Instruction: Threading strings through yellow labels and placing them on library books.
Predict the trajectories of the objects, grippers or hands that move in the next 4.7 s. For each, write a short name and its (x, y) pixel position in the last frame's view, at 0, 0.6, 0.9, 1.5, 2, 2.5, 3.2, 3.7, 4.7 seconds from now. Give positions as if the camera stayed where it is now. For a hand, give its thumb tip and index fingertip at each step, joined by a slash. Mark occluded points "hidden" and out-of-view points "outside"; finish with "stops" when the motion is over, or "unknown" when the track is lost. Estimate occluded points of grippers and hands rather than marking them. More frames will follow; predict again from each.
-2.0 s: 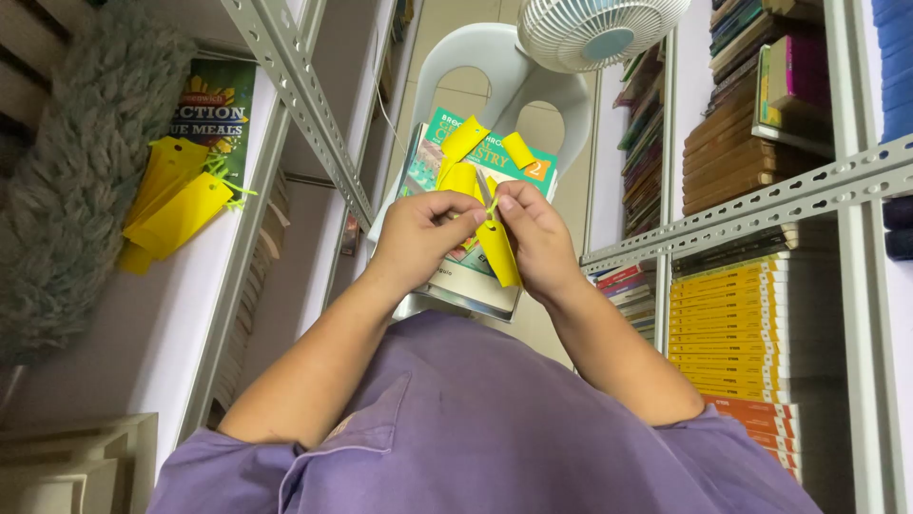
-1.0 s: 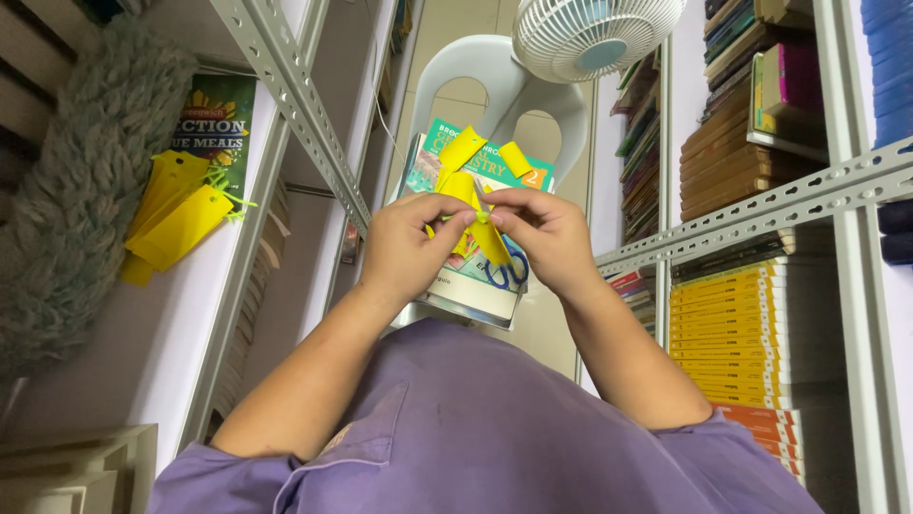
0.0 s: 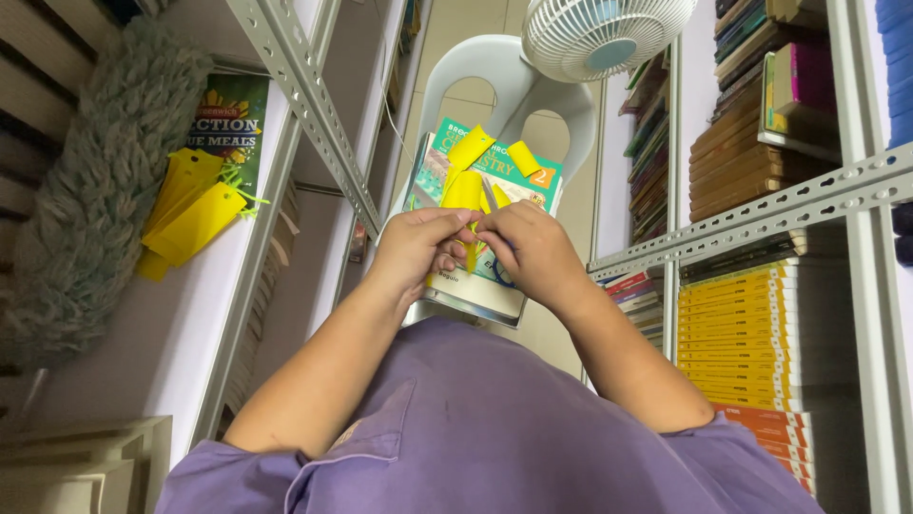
yellow label with green string: (472, 251) (490, 244) (495, 255) (481, 232) (473, 245) (484, 268) (494, 265) (486, 258) (491, 230)
left hand: (462, 215)/(472, 221) (483, 232)/(486, 221) (486, 235)/(486, 223) (479, 228)/(469, 223) (472, 228)/(466, 223) (481, 218)/(474, 214) (484, 217)/(477, 210) (471, 211)/(477, 223) (469, 215)/(472, 216)
right hand: (484, 237)/(487, 230) (494, 221)/(489, 208) (493, 224)/(498, 207) (489, 227)/(485, 214) (483, 229)/(479, 215) (490, 218)/(491, 206) (493, 215)/(494, 209) (495, 216)/(493, 201) (520, 198)/(517, 194)

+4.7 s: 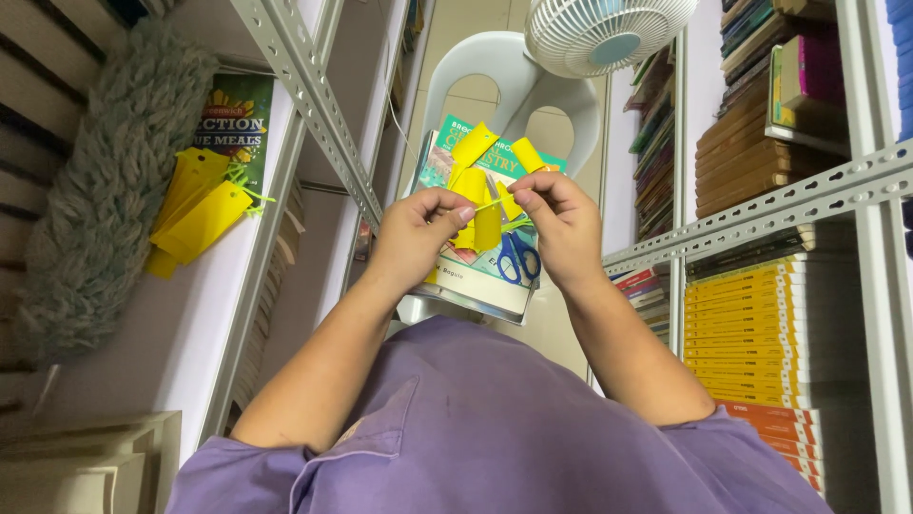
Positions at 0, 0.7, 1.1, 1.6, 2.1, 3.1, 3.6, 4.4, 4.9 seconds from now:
yellow label with green string: (488, 227) (402, 230) (272, 238) (75, 226) (80, 200) (81, 246) stops
green string: hidden hidden hidden hidden hidden (455, 224) (455, 224) (460, 236) (459, 247)
left hand: (468, 211)/(471, 212) (465, 233)/(469, 192) (397, 231)/(378, 185) (292, 258)/(239, 212) (294, 236)/(222, 202) (396, 234)/(394, 218) (435, 245)/(434, 201) (443, 249)/(438, 218) (437, 236)/(430, 217)
right hand: (520, 194)/(518, 189) (516, 178)/(508, 174) (409, 200)/(408, 176) (271, 177)/(267, 167) (243, 157)/(235, 130) (473, 212)/(476, 195) (477, 246)/(478, 232) (451, 242)/(454, 223) (476, 243)/(469, 226)

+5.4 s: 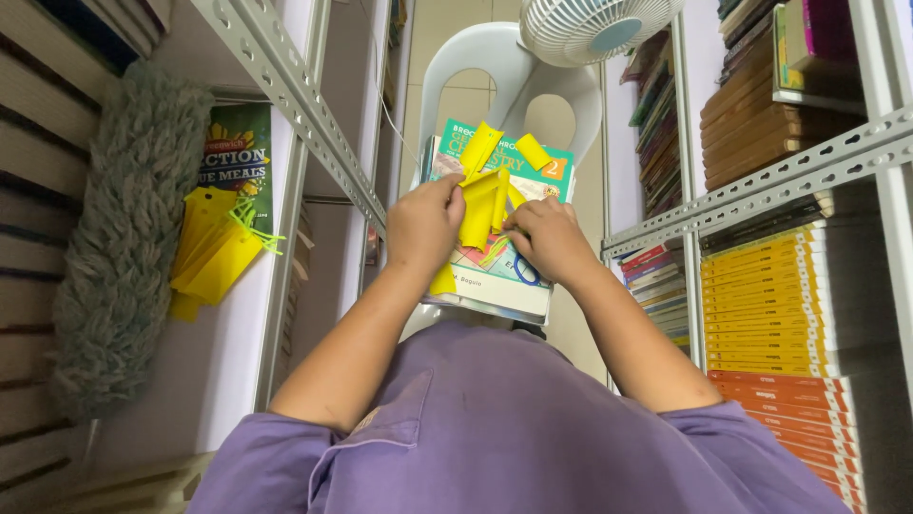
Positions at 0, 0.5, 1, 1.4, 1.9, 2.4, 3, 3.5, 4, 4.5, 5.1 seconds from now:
yellow label: (478, 204) (486, 166) (487, 171) (486, 175) (495, 186) (509, 204) (502, 208) (516, 217) (505, 240) (497, 239) (511, 226)
green string: (501, 244) (502, 243) (494, 208) (497, 209) (509, 227) (514, 234) (548, 193) (552, 187) (521, 202) (512, 204) (517, 212)
left hand: (457, 191)/(457, 176) (453, 183)/(457, 173) (466, 186)/(461, 188) (466, 190)/(461, 193) (471, 199)/(471, 200) (485, 212)/(487, 216) (481, 212)/(481, 213) (501, 236)/(490, 226) (501, 215)/(494, 207) (493, 211)/(484, 209) (507, 222)/(498, 218)
right hand: (513, 237)/(510, 229) (507, 249)/(512, 240) (515, 209)/(519, 202) (514, 215)/(511, 213) (517, 211)/(512, 219) (511, 216)/(495, 212) (561, 186)/(552, 189) (542, 199)/(538, 201) (529, 213)/(525, 209) (530, 219)/(535, 217) (521, 224)/(529, 227)

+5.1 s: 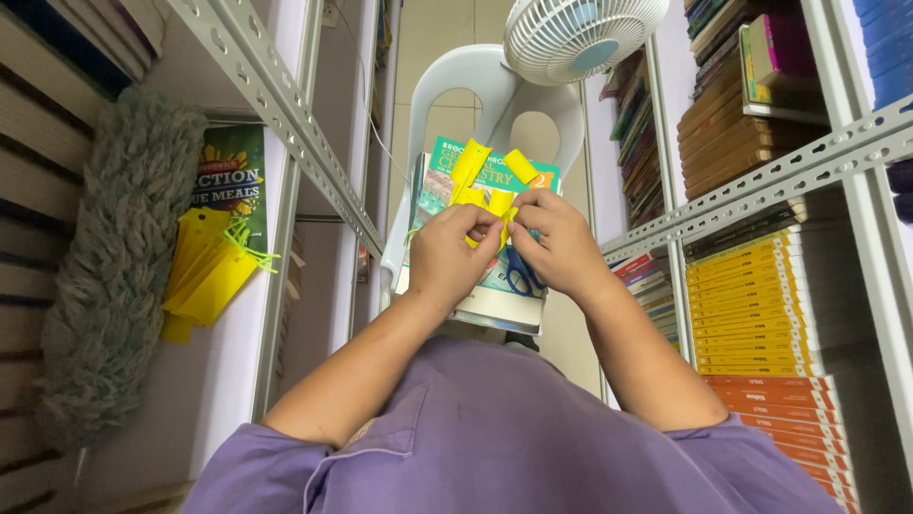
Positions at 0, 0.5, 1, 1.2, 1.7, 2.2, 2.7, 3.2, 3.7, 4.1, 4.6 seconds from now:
yellow label: (504, 230) (503, 251) (500, 234) (495, 226) (494, 221) (486, 231) (490, 234) (485, 238) (485, 237) (485, 254) (486, 247)
green string: (508, 217) (513, 215) (506, 217) (496, 216) (495, 219) (480, 225) (491, 225) (483, 224) hidden hidden hidden
left hand: (499, 226)/(490, 223) (496, 219)/(507, 207) (492, 223)/(491, 217) (479, 214)/(477, 211) (473, 220)/(478, 192) (477, 232)/(474, 208) (474, 232)/(460, 228) (468, 254)/(463, 249) (486, 221)/(494, 226) (491, 236)/(501, 232) (503, 247)/(503, 235)
right hand: (513, 228)/(521, 231) (517, 227)/(523, 228) (515, 233)/(520, 229) (517, 227)/(516, 225) (514, 223)/(506, 218) (506, 229)/(500, 217) (512, 233)/(514, 226) (517, 234)/(524, 227) (509, 234)/(506, 225) (505, 239)/(513, 230) (512, 232)/(509, 233)

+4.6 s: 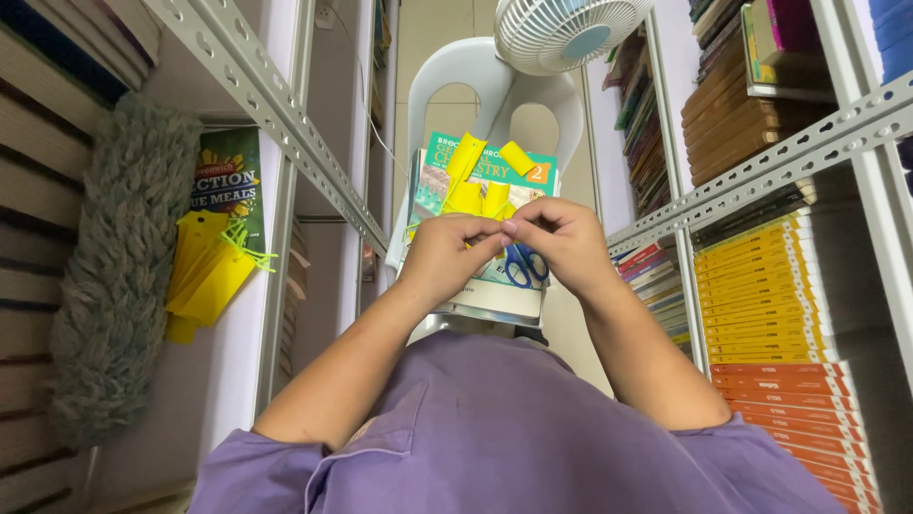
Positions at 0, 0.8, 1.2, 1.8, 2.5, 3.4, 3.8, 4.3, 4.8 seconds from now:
yellow label: (488, 243) (516, 262) (509, 266) (492, 247) (488, 234) (519, 225) (517, 217) (483, 252) (482, 247)
green string: hidden hidden hidden hidden hidden (516, 202) (509, 202) (491, 227) (494, 221)
left hand: (505, 241)/(504, 229) (497, 229)/(495, 226) (496, 230)/(495, 229) (494, 231)/(487, 229) (487, 219)/(494, 219) (490, 216)/(482, 205) (472, 199)/(482, 213) (483, 217)/(483, 224) (473, 211)/(476, 230)
right hand: (513, 226)/(511, 227) (511, 237)/(510, 212) (510, 231)/(513, 210) (502, 228)/(504, 222) (510, 226)/(507, 214) (545, 191)/(540, 187) (540, 198)/(538, 192) (509, 235)/(507, 227) (502, 243)/(500, 235)

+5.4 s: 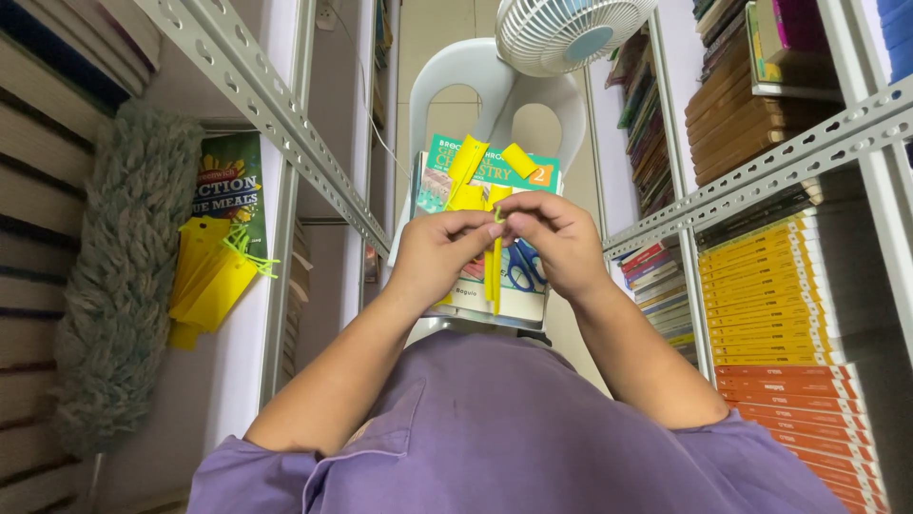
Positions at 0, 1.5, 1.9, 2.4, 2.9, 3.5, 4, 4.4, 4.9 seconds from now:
yellow label: (494, 268) (485, 279) (480, 247) (480, 245) (505, 227) (476, 241) (382, 230) (291, 248) (262, 243)
green string: (496, 213) (492, 227) (494, 223) (498, 219) (501, 214) (495, 221) (390, 200) (292, 225) hidden
left hand: (493, 232)/(501, 226) (476, 223)/(486, 226) (474, 227)/(484, 226) (478, 227)/(486, 228) (470, 227)/(475, 224) (493, 266)/(477, 205) (392, 245)/(371, 210) (305, 267)/(277, 234) (272, 275)/(263, 267)
right hand: (517, 220)/(505, 209) (498, 233)/(496, 215) (507, 242)/(492, 222) (495, 236)/(498, 222) (532, 206)/(530, 202) (534, 197)/(527, 195) (497, 204)/(486, 204) (327, 253)/(306, 212) (279, 228)/(270, 208)

